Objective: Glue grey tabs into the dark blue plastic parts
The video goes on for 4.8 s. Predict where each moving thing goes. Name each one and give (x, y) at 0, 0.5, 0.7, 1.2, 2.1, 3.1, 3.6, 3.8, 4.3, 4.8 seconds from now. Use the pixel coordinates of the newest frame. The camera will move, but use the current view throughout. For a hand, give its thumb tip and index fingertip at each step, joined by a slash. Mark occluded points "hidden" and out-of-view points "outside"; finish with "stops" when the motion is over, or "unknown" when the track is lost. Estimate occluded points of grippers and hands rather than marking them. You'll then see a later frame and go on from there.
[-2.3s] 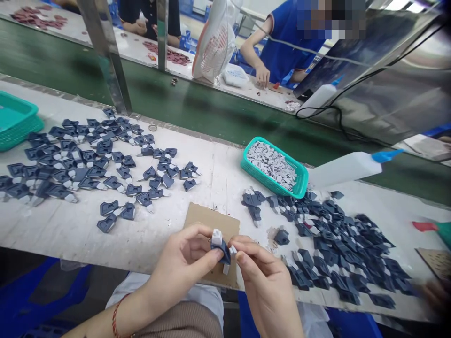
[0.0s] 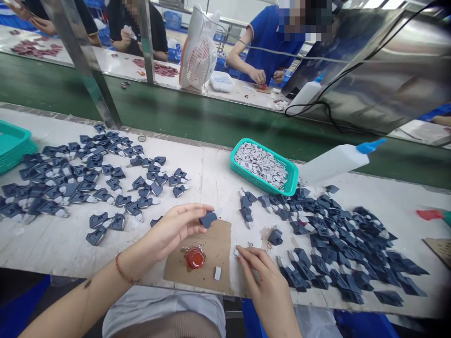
dark blue plastic part: (208, 220) (171, 249) (170, 250) (178, 256) (194, 249) (191, 251) (161, 219) stops
dark blue plastic part: (247, 215) (247, 215) (247, 215) (247, 215) (247, 215) (247, 215) (247, 215) (245, 213) (221, 240) (189, 249)
small grey tab: (237, 252) (205, 256) (194, 255) (197, 255) (199, 253) hidden hidden hidden hidden hidden
left hand: (207, 212)/(214, 210) (177, 252)/(178, 245) (174, 255)/(176, 245) (181, 261)/(178, 254) (193, 270)/(193, 256) (200, 261)/(196, 240) (165, 223)/(168, 210) (169, 224)/(175, 208) (224, 242)/(233, 237) (190, 232)/(186, 245)
right hand: (242, 256)/(234, 250) (213, 263)/(203, 253) (202, 263)/(190, 251) (205, 261)/(194, 254) (199, 256)/(195, 248) (199, 255)/(197, 256) (255, 214)/(256, 206) (245, 216)/(247, 210) (242, 231)/(228, 217) (271, 171)/(266, 172)

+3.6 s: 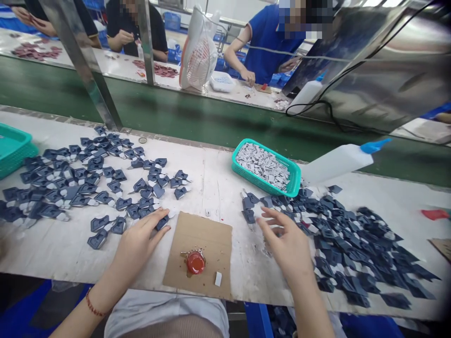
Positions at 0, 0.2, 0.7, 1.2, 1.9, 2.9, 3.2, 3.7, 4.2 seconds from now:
dark blue plastic part: (249, 216) (247, 215) (225, 243) (192, 253) (177, 259) (176, 257) (175, 258) (176, 259) (178, 261)
small grey tab: hidden hidden hidden hidden (274, 176) (195, 262) (193, 263) (194, 268) (195, 267)
left hand: (167, 226)/(169, 212) (171, 227)/(177, 211) (227, 245)/(237, 240) (193, 237)/(189, 249) (181, 258)/(180, 249) (173, 250)/(174, 248) (174, 250)/(174, 249) (174, 253)/(175, 249) (176, 254)/(175, 249)
right hand: (258, 216)/(259, 208) (248, 218)/(249, 211) (246, 234)/(231, 220) (273, 172)/(268, 172) (271, 175)/(272, 177) (204, 264)/(195, 264) (201, 266)/(193, 265) (203, 275)/(194, 277) (202, 273)/(196, 281)

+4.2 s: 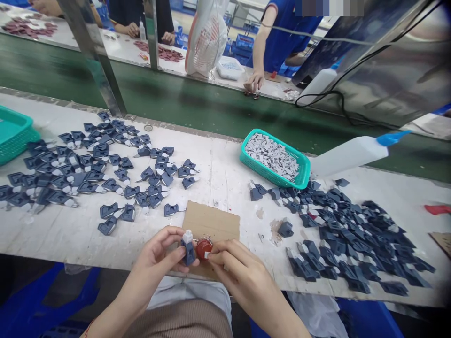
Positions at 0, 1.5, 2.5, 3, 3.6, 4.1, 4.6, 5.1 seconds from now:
dark blue plastic part: (189, 249) (200, 251) (168, 209) (155, 223) stops
dark blue plastic part: (255, 193) (255, 193) (255, 193) (261, 190) (240, 195) (187, 220) (171, 239) (188, 249)
small grey tab: hidden hidden hidden hidden (227, 256) (206, 249) stops
left hand: (190, 242)/(187, 237) (209, 259)/(208, 237) (172, 216)/(177, 207) (257, 196)/(264, 197) (245, 200)/(246, 190) (198, 220)/(196, 214) (176, 231)/(177, 235) (190, 243)/(190, 233)
right hand: (214, 260)/(209, 268) (217, 263)/(213, 258) (284, 170)/(282, 170) (286, 169)/(283, 171) (233, 259)/(223, 253) (214, 254)/(202, 249) stops

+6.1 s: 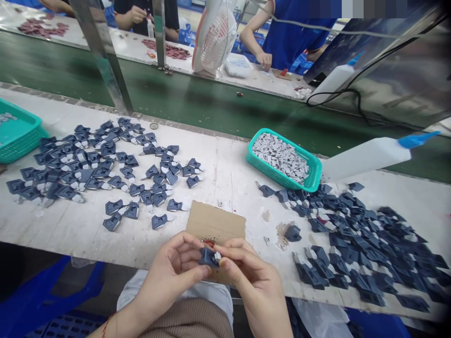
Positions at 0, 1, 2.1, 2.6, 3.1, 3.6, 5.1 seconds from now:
dark blue plastic part: (209, 257) (213, 255) (212, 257) (197, 240) (174, 210) hidden (178, 209)
small grey tab: (218, 255) (226, 252) hidden hidden hidden hidden hidden
pile of dark blue plastic parts: (358, 244) (358, 244) (358, 244) (358, 244) (358, 244) (367, 247) hidden
left hand: (212, 266)/(201, 252) (215, 258)/(212, 240) (209, 258)/(217, 242) (205, 248)/(205, 230) (172, 220)/(183, 205) (182, 212)/(190, 197) (200, 242)/(217, 227)
right hand: (220, 256)/(214, 252) (230, 251)/(222, 246) (213, 266)/(218, 263) (239, 260)/(232, 257) (262, 245)/(257, 239) (315, 264)/(338, 252) unknown

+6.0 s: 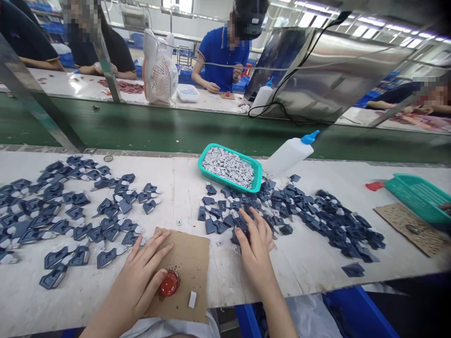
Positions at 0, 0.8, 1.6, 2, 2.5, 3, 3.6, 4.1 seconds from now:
pile of dark blue plastic parts: (271, 214) (265, 216) (260, 214) (252, 219) (250, 224) (249, 225) (251, 222) (248, 218)
left hand: (160, 266)/(175, 247) (158, 266)/(175, 246) (161, 265)/(174, 246) (161, 264)/(174, 247) (161, 268)/(175, 248) (171, 254)/(183, 246) (212, 253)/(208, 247) (207, 252)/(218, 235)
right hand: (240, 227)/(239, 212) (301, 195)/(296, 192) (283, 187)/(286, 181) (274, 196)/(273, 188) (267, 200)/(268, 194) (286, 202)/(280, 198) (240, 247)/(237, 223) (219, 228)/(213, 211)

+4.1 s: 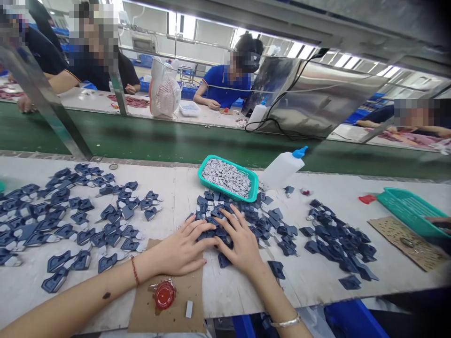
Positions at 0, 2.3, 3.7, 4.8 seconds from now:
pile of dark blue plastic parts: (243, 225) hidden (203, 221) (203, 221)
left hand: (204, 258)/(215, 242) outside outside/(145, 314) (147, 319)/(153, 275)

